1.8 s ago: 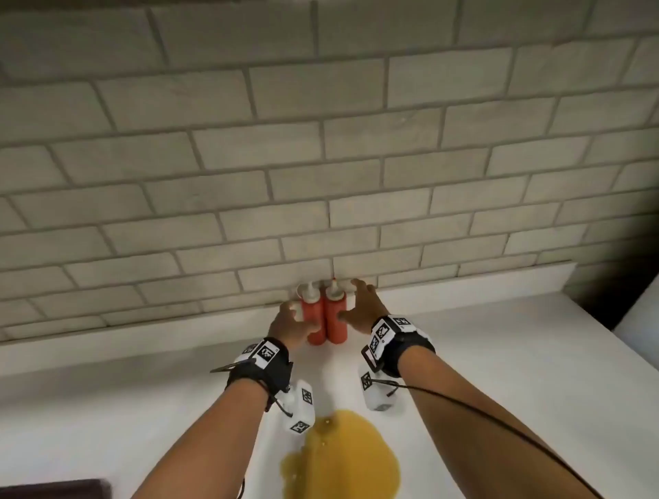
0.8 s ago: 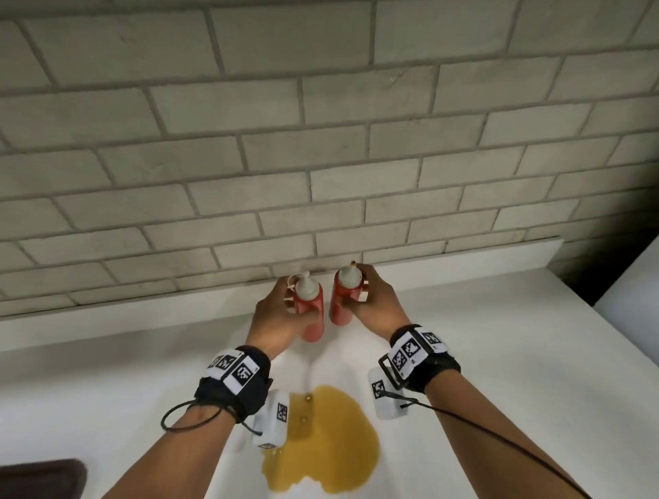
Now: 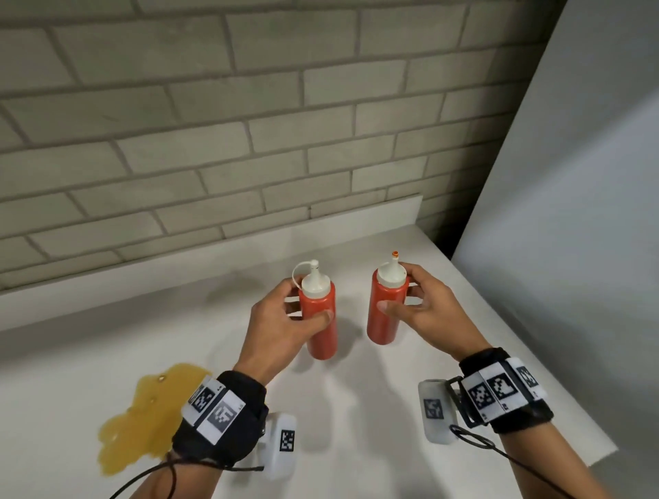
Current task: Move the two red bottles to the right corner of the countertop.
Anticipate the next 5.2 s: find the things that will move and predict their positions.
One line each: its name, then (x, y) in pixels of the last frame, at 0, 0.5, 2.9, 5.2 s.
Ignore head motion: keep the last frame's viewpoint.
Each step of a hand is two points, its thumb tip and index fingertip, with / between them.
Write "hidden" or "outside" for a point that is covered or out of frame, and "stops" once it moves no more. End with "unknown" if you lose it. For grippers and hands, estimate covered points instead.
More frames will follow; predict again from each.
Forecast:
red squeeze bottle: (319, 316) (377, 247) (369, 220) (369, 220)
red squeeze bottle: (386, 302) (422, 241) (386, 219) (386, 219)
left hand: (328, 315)/(317, 281) (390, 241)/(377, 220) unknown
right hand: (381, 304)/(389, 267) (416, 242)/(419, 216) unknown

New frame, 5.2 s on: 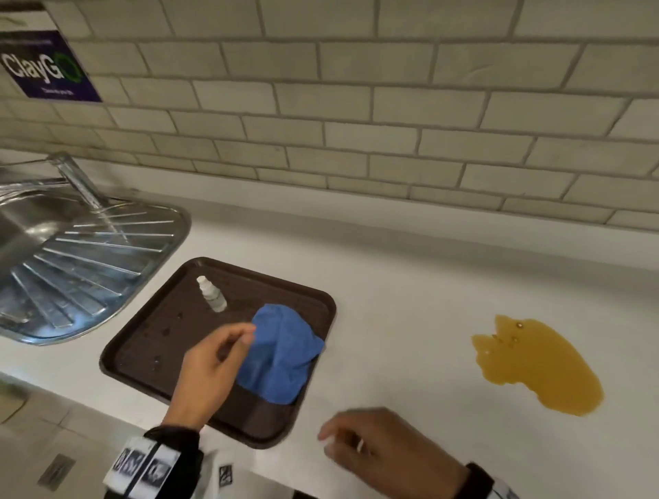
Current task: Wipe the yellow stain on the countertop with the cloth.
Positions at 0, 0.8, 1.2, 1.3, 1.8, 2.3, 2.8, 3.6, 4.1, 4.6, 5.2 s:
blue cloth: (278, 352) (267, 355) (286, 346) (308, 346) (434, 442) (466, 445) (543, 468) (612, 446) (592, 366) (575, 401) (502, 328)
small clear spray bottle: (212, 294) (209, 291) (244, 305) (255, 313) (359, 405) (428, 400) (477, 374) (543, 405) (518, 389) (477, 368) (444, 357)

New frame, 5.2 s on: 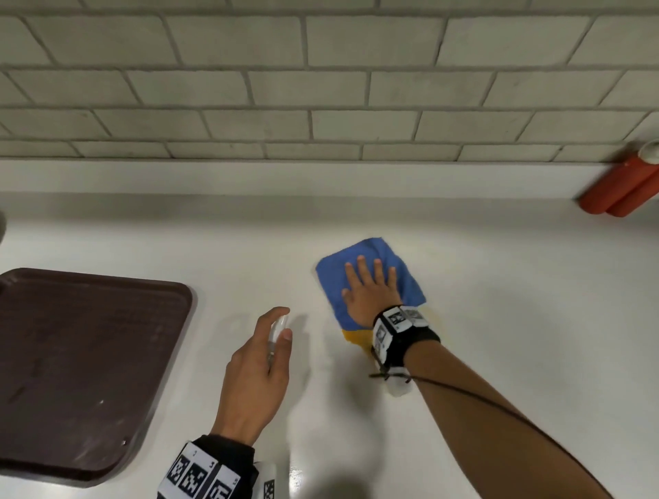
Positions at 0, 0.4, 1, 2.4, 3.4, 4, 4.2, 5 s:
blue cloth: (369, 284) (420, 333) (368, 358) (368, 299) (378, 370) (317, 350) (359, 385) (483, 379)
small clear spray bottle: (274, 342) (273, 333) (265, 331) (290, 302) (242, 344) (231, 356) (240, 359) (340, 406)
left hand: (285, 333)/(290, 310) (285, 325)/(291, 303) (278, 323)/(283, 302) (300, 291)/(295, 272) (253, 334)/(256, 314) (243, 345)/(247, 322) (254, 348)/(260, 326) (353, 391)/(359, 369)
right hand: (344, 290)/(351, 266) (394, 332)/(404, 311) (346, 369)/(354, 345) (351, 313)/(343, 286) (356, 384)/(357, 359) (289, 369)/(296, 340) (336, 403)/(337, 372) (458, 387)/(451, 363)

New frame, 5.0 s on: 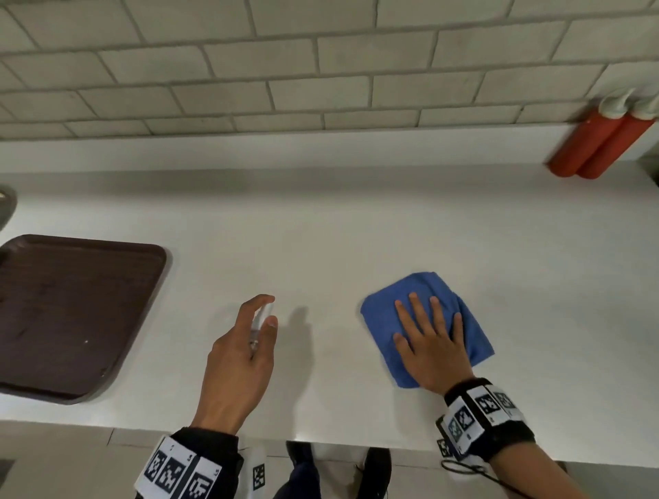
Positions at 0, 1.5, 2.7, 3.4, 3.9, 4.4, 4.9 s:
blue cloth: (424, 328) (327, 356) (398, 293) (355, 262) (351, 276) (297, 326) (334, 288)
small clear spray bottle: (257, 329) (186, 316) (271, 311) (241, 313) (206, 295) (176, 300) (181, 316)
left hand: (272, 319)/(277, 299) (196, 308)/(203, 288) (281, 302)/(286, 282) (254, 303)/(257, 284) (220, 287)/(224, 269) (190, 294)/(194, 276) (195, 308)/(202, 290)
right hand: (396, 333)/(400, 316) (304, 370)/(309, 338) (365, 297)/(374, 271) (322, 269)/(332, 245) (324, 281)/(331, 261) (272, 340)/(280, 324) (298, 293)/(315, 271)

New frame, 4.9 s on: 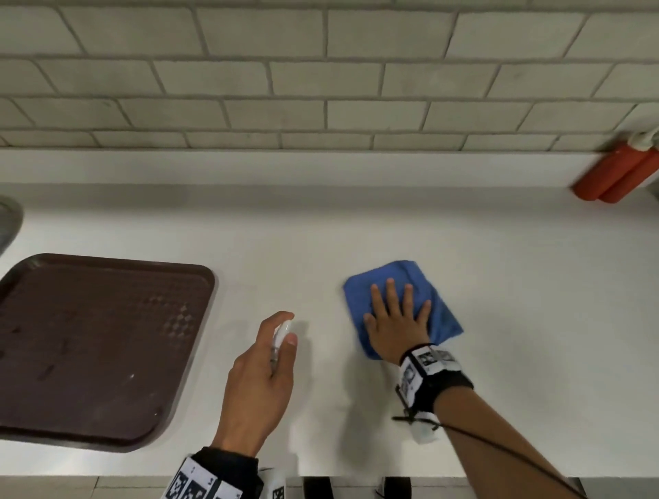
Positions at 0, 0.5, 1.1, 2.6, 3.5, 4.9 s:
blue cloth: (399, 309) (489, 345) (433, 374) (353, 390) (380, 381) (423, 412)
small clear spray bottle: (278, 346) (309, 360) (299, 361) (261, 343) (258, 369) (349, 414)
left hand: (292, 337)/(297, 317) (323, 352)/(329, 334) (311, 347)/(311, 327) (274, 333)/(276, 312) (270, 359)/(274, 336) (362, 399)/(356, 372)
right hand: (364, 315)/(374, 292) (467, 347)/(466, 321) (417, 393)/(407, 363) (335, 411)/(328, 376) (357, 403)/(353, 369) (411, 437)/(392, 407)

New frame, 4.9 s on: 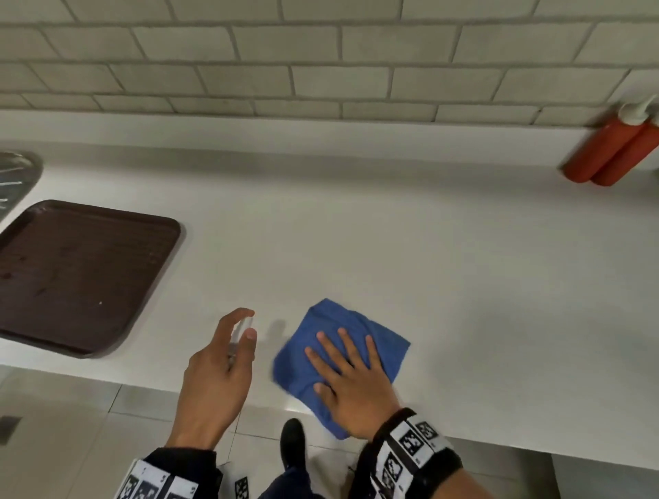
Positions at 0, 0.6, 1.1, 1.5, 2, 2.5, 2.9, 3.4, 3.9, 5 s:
blue cloth: (339, 364) (359, 257) (292, 245) (359, 237) (358, 280) (314, 318) (306, 321) (296, 334) (193, 302) (61, 286)
small clear spray bottle: (237, 342) (216, 290) (196, 248) (195, 241) (227, 263) (217, 306) (220, 336) (203, 341) (110, 299) outside
left hand: (250, 330)/(254, 310) (228, 283)/(236, 266) (208, 242)/(215, 228) (207, 235)/(215, 222) (238, 256)/(247, 240) (232, 298)/(236, 279) (234, 325)/(237, 305) (223, 329)/(227, 312) (125, 290)/(128, 270) outside
right hand: (318, 382)/(315, 357) (328, 258)/(339, 237) (265, 251)/(275, 234) (330, 235)/(345, 219) (329, 281)/(342, 259) (291, 326)/(293, 303) (326, 302)/(333, 273) (306, 312)/(300, 303) (187, 276)/(175, 265) (56, 253)/(46, 249)

